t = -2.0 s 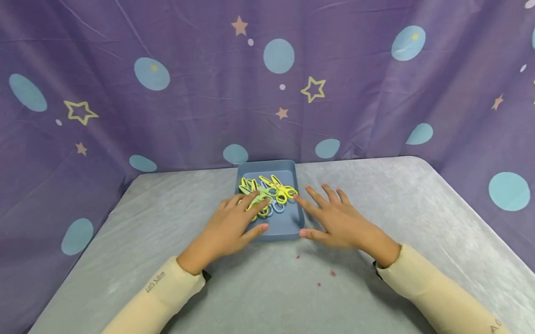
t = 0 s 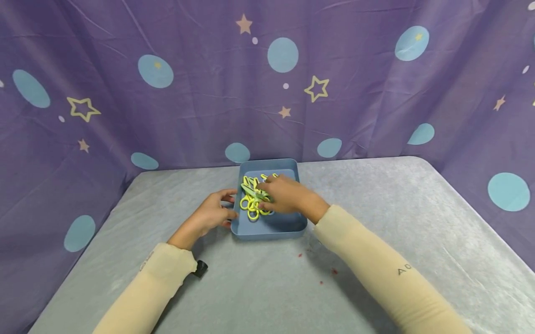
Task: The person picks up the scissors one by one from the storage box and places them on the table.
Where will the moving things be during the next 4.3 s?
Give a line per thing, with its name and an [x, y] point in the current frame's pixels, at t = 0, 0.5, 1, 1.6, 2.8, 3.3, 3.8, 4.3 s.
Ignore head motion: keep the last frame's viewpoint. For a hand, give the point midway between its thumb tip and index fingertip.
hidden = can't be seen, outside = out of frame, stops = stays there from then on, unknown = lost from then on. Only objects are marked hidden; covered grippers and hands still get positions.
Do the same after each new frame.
light green scissors: [254, 193] [253, 195] [253, 195] [256, 193] [267, 183] [290, 166] [313, 158] [319, 165]
right hand: [250, 198] [245, 205] [245, 207] [247, 211] [260, 203] [278, 187] [299, 179] [304, 184]

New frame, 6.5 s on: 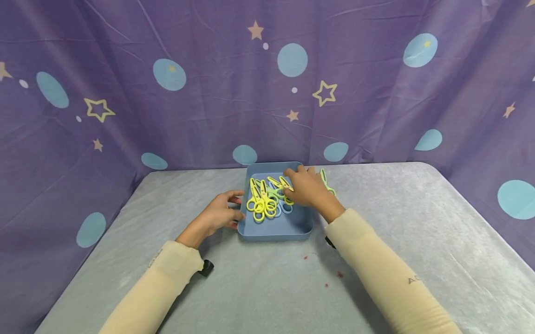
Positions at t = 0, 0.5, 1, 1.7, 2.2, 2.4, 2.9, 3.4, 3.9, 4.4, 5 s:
yellow scissors: [264, 202] [264, 202] [264, 202] [262, 196] [263, 194] [264, 193] [265, 192] [265, 190] [272, 181] [289, 171] [312, 164]
right hand: [277, 182] [259, 190] [249, 198] [246, 209] [247, 203] [247, 202] [246, 202] [248, 202] [256, 197] [274, 191] [297, 184]

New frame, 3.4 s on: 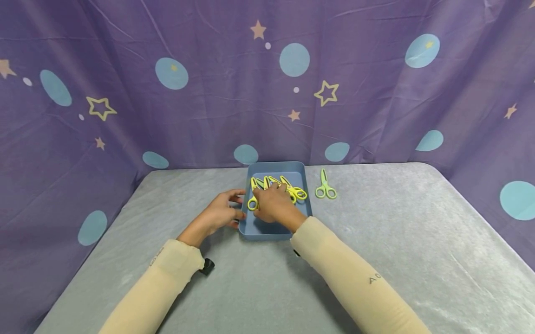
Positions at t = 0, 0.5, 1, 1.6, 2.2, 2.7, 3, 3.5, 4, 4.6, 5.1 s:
yellow scissors: [267, 189] [273, 181] [290, 171] [314, 164] [340, 168] [345, 172] [345, 175] [344, 179] [345, 180] [347, 183] [349, 186]
right hand: [249, 201] [257, 196] [275, 191] [298, 184] [324, 186] [332, 188] [334, 190] [335, 192] [334, 193] [321, 185] [300, 185]

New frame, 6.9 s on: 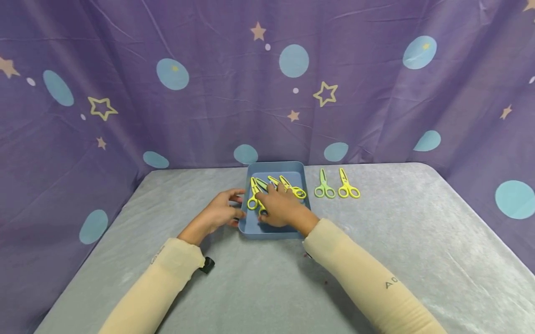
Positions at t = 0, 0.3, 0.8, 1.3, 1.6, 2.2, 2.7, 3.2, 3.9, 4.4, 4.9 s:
yellow scissors: [262, 200] [262, 202] [262, 200] [262, 198] [264, 197] [266, 197] [267, 196] [269, 191] [277, 184] [288, 178] [305, 172]
right hand: [250, 208] [251, 213] [251, 215] [251, 216] [253, 217] [256, 220] [257, 220] [259, 215] [267, 206] [277, 199] [292, 194]

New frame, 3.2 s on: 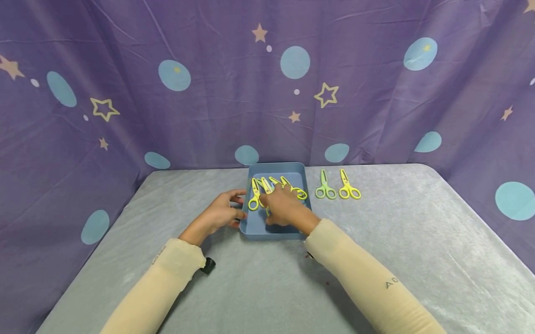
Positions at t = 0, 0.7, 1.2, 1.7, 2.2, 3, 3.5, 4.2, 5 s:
yellow scissors: [270, 192] [278, 184] [290, 179] [306, 173] [326, 170] [352, 167] [360, 169] [367, 177] [366, 183]
right hand: [260, 215] [268, 206] [278, 200] [293, 194] [313, 191] [337, 186] [347, 186] [355, 193] [356, 196]

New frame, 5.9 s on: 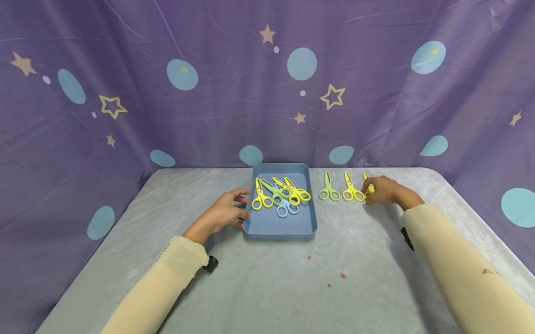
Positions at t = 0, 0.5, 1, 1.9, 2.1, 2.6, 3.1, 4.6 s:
right hand: [359, 197] [344, 187] [324, 183] [284, 188] [279, 189] [269, 192] [266, 198] [265, 205]

